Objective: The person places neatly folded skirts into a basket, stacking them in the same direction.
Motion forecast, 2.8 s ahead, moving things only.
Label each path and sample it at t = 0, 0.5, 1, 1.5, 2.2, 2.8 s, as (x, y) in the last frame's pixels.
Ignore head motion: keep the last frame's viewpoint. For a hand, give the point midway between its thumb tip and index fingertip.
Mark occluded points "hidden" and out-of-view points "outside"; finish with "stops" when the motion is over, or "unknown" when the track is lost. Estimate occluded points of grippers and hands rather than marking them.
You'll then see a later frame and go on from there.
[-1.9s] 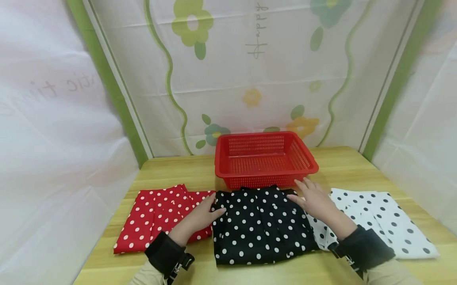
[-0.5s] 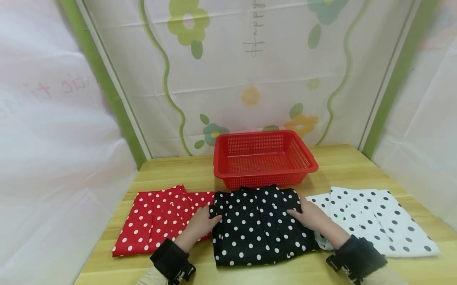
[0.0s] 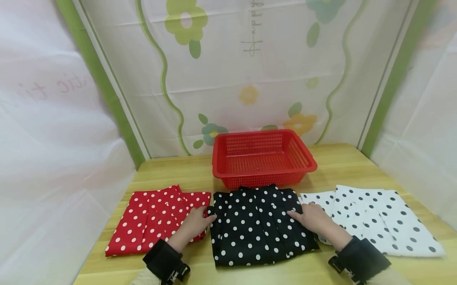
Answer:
black skirt with white polka dots: (260, 226) (260, 226) (258, 225) (262, 226) (265, 210) (269, 190)
left hand: (210, 215) (217, 223) (214, 213) (214, 210) (210, 192) (213, 174)
right hand: (297, 215) (291, 215) (296, 212) (302, 211) (311, 195) (316, 174)

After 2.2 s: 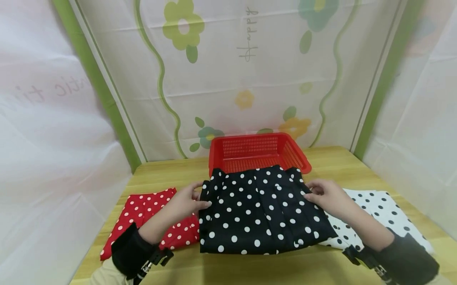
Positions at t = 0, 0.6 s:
black skirt with white polka dots: (261, 211) (265, 191)
left hand: (206, 194) (210, 176)
right hand: (305, 196) (310, 174)

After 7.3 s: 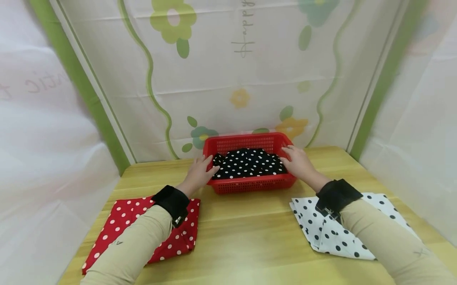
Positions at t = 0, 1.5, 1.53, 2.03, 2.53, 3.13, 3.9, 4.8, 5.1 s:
left hand: (214, 162) (215, 193) (215, 194) (213, 203) (214, 209) (214, 211) unknown
right hand: (283, 153) (291, 180) (291, 181) (291, 188) (299, 196) (317, 206) (340, 216) (326, 221) (320, 222)

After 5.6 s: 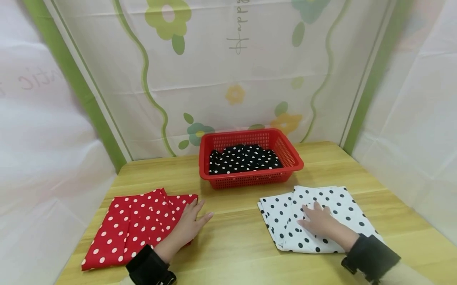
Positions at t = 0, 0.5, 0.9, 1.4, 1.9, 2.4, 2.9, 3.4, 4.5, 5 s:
white skirt with black polka dots: (316, 220) (316, 220) (316, 220) (316, 220) (316, 220) (316, 220) (316, 220) (316, 220) (268, 221) (273, 216)

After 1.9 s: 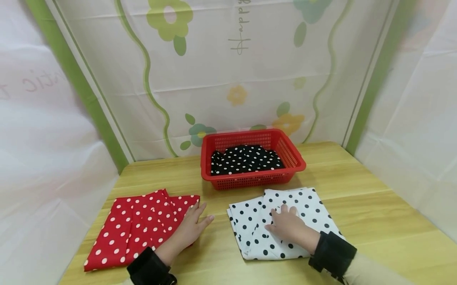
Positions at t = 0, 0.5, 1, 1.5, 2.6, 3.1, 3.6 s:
white skirt with black polka dots: (283, 224) (283, 224) (283, 224) (283, 224) (272, 223) (278, 219) (288, 210)
left hand: (210, 213) (211, 212) (212, 212) (213, 215) (213, 213) (212, 208) (213, 197)
right hand: (271, 222) (264, 222) (260, 219) (316, 205) (307, 205) (312, 199) (316, 190)

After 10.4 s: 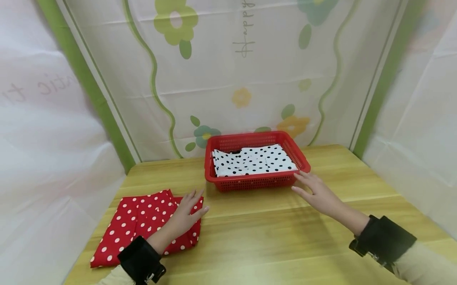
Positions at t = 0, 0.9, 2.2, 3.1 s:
red skirt with white polka dots: (149, 226) (152, 225) (183, 235) (197, 236)
left hand: (204, 202) (176, 226) (200, 237) (197, 242)
right hand: (295, 183) (295, 191) (296, 194) (296, 198)

